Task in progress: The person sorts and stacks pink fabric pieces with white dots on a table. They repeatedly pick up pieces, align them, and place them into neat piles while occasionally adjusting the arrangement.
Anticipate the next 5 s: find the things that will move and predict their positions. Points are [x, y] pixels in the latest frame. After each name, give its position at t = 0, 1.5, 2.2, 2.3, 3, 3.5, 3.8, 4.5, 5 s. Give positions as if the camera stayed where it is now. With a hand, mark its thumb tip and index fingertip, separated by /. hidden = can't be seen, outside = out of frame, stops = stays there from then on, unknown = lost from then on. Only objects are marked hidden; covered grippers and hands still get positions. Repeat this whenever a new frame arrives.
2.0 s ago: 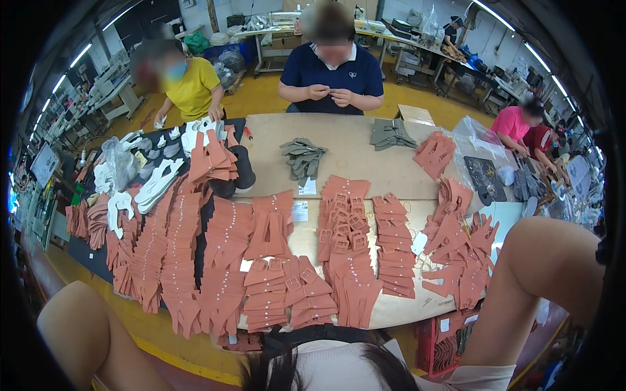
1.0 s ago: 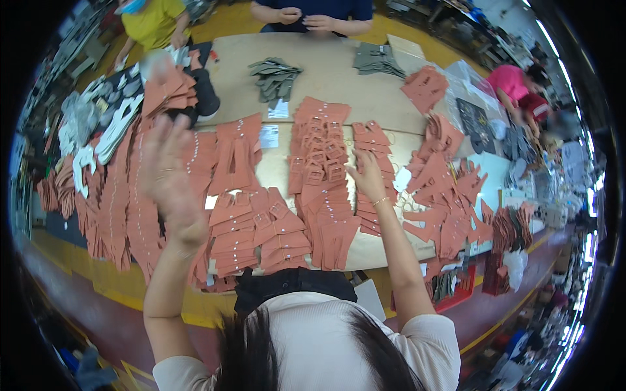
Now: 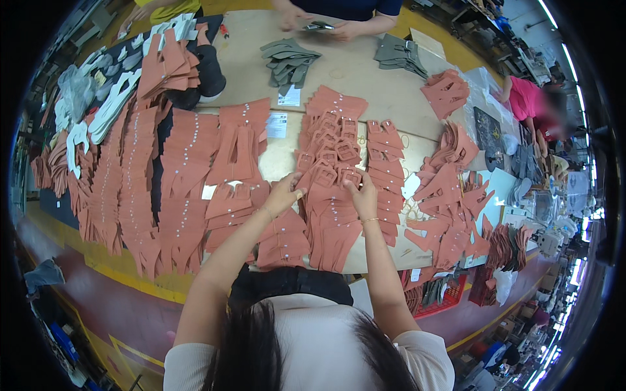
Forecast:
pink double-buckle fabric piece: [333, 184] [326, 170] [290, 172] [286, 173] [274, 197] [274, 197] [274, 197] hidden hidden
pink double-buckle fabric piece: hidden hidden [330, 183] [330, 183] [330, 183] [329, 185] [294, 184] [275, 189] [275, 189]
left hand: [306, 191]/[302, 174] [298, 164]/[309, 173] [291, 173]/[290, 172] [284, 178]/[281, 176] [262, 208]/[263, 209] [250, 215]/[247, 224] [238, 190]/[249, 200] [258, 192]/[255, 188] [256, 197]/[255, 188]
right hand: [344, 182]/[355, 170] [346, 150]/[351, 150] [367, 166]/[366, 167] [366, 170]/[365, 171] [356, 183]/[357, 183] [343, 180]/[354, 174] [310, 179]/[314, 163] [329, 170]/[337, 159] [322, 165]/[331, 154]

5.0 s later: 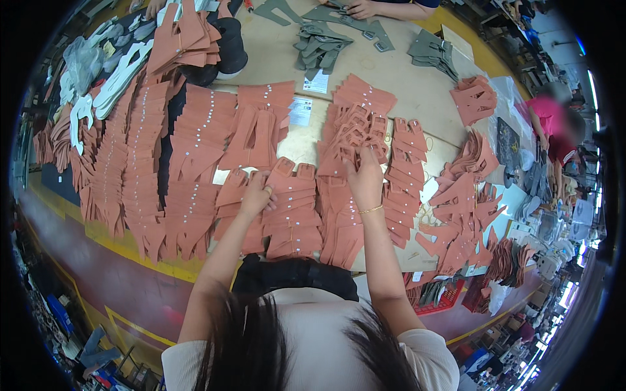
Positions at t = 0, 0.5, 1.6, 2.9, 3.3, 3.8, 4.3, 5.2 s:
pink double-buckle fabric piece: [340, 161] [292, 167] [292, 175] hidden hidden hidden hidden hidden
pink double-buckle fabric piece: hidden hidden [287, 148] [296, 158] hidden hidden hidden hidden
pink double-buckle fabric piece: hidden hidden hidden [360, 163] [290, 142] [298, 150] [298, 150] hidden
pink double-buckle fabric piece: hidden hidden hidden hidden hidden [357, 157] [355, 162] [298, 136]
left hand: [270, 185]/[270, 175] [269, 186]/[269, 176] [268, 176]/[268, 169] [268, 167]/[264, 171] [268, 170]/[260, 172] [275, 163]/[267, 157] [287, 165]/[281, 153] [279, 156]/[275, 145]
right hand: [347, 162]/[357, 152] [305, 167]/[309, 148] [310, 150]/[318, 134] [368, 161]/[376, 156] [310, 137]/[318, 121] [373, 159]/[388, 141] [372, 169]/[385, 147] [310, 130]/[319, 125]

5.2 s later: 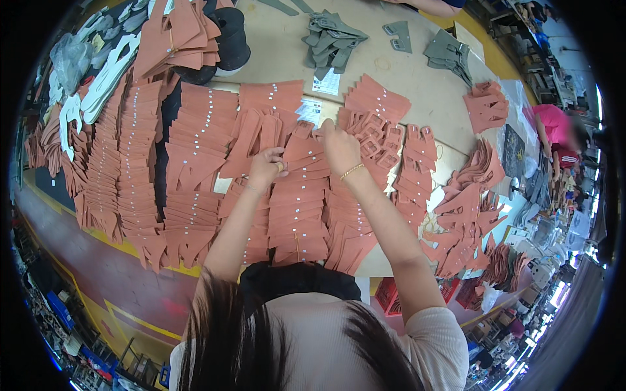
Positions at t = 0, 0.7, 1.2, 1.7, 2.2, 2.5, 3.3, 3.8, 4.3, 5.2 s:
pink double-buckle fabric piece: hidden hidden [368, 161] [304, 126] [310, 131] [310, 131] [310, 131] hidden hidden hidden
pink double-buckle fabric piece: hidden hidden hidden hidden [366, 158] [364, 159] [410, 221] [358, 221] [355, 215] hidden
pink double-buckle fabric piece: hidden hidden hidden hidden hidden hidden [367, 142] [367, 142] [367, 144] [358, 206]
left hand: [284, 161]/[280, 148] [276, 161]/[274, 144] [278, 161]/[273, 145] [272, 152]/[269, 146] [286, 150]/[280, 137] [279, 137]/[277, 126] [316, 146]/[313, 125] [350, 132]/[340, 114] [356, 132]/[346, 118] [351, 120]/[342, 111]
right hand: [320, 137]/[329, 131] [336, 120]/[338, 110] [385, 169]/[397, 155] [326, 120]/[329, 106] [384, 150]/[394, 146] [371, 165]/[384, 159] [418, 221]/[418, 215] [371, 224]/[372, 215] [378, 157]/[393, 146] [376, 188]/[387, 174]

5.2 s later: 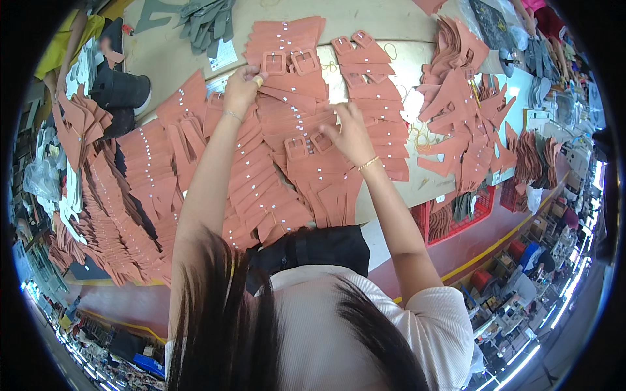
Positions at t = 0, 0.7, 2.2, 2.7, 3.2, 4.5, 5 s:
pink double-buckle fabric piece: [291, 74] [287, 83] [307, 131] [307, 131] hidden hidden hidden
pink double-buckle fabric piece: hidden hidden [291, 74] [285, 79] [301, 114] hidden hidden
pink double-buckle fabric piece: hidden hidden hidden hidden [285, 75] [299, 93] [292, 79]
left hand: [265, 73]/[255, 69] [265, 81]/[256, 74] [262, 76]/[259, 77] [257, 77]/[256, 78] [261, 76]/[259, 79] [272, 105]/[271, 96] [262, 102]/[263, 93]
right hand: [325, 126]/[329, 106] [304, 87]/[313, 65] [322, 117]/[334, 109] [307, 86]/[316, 80] [314, 83]/[325, 73] [317, 92]/[328, 84] [310, 75]/[317, 64]

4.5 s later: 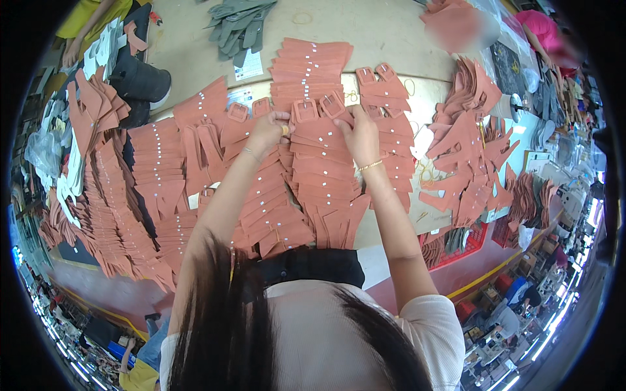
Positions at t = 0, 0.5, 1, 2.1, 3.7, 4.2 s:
pink double-buckle fabric piece: [319, 118] [314, 103] [312, 95] stops
left hand: [291, 125]/[290, 115] [281, 120]/[283, 111] [285, 122]/[286, 112] [190, 227]/[193, 219] [206, 248]/[200, 244] [225, 216]/[225, 211]
right hand: [337, 120]/[349, 114] [332, 102]/[340, 91] [334, 91]/[338, 86] [333, 129]/[331, 117] [341, 118]/[340, 112] [333, 123]/[332, 117]

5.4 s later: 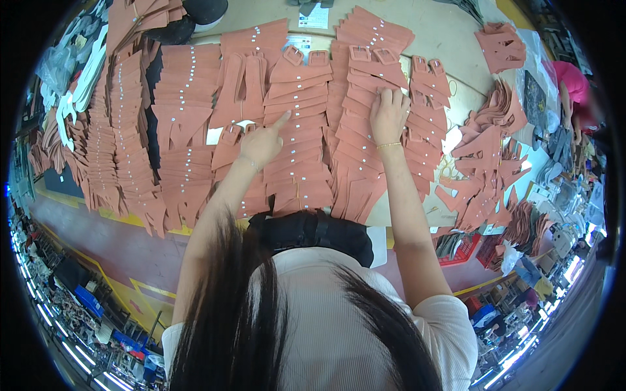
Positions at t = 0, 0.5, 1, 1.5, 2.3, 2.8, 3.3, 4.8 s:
pair of pink buckle fabric pieces: hidden hidden [345, 91] [294, 157] [298, 165] [299, 164] [297, 165] [296, 169]
left hand: [274, 139]/[288, 110] [273, 154]/[279, 137] [281, 153]/[280, 146] [290, 172]/[282, 171] [290, 175]/[272, 156] [239, 200]/[240, 190] [190, 177]/[189, 163] [183, 172]/[179, 147]
right hand: [379, 99]/[380, 91] [381, 96]/[382, 92] [372, 104]/[374, 104] [299, 180]/[298, 176] [303, 181]/[298, 183] [303, 168]/[301, 162] [302, 172]/[301, 167] [300, 176]/[299, 171]

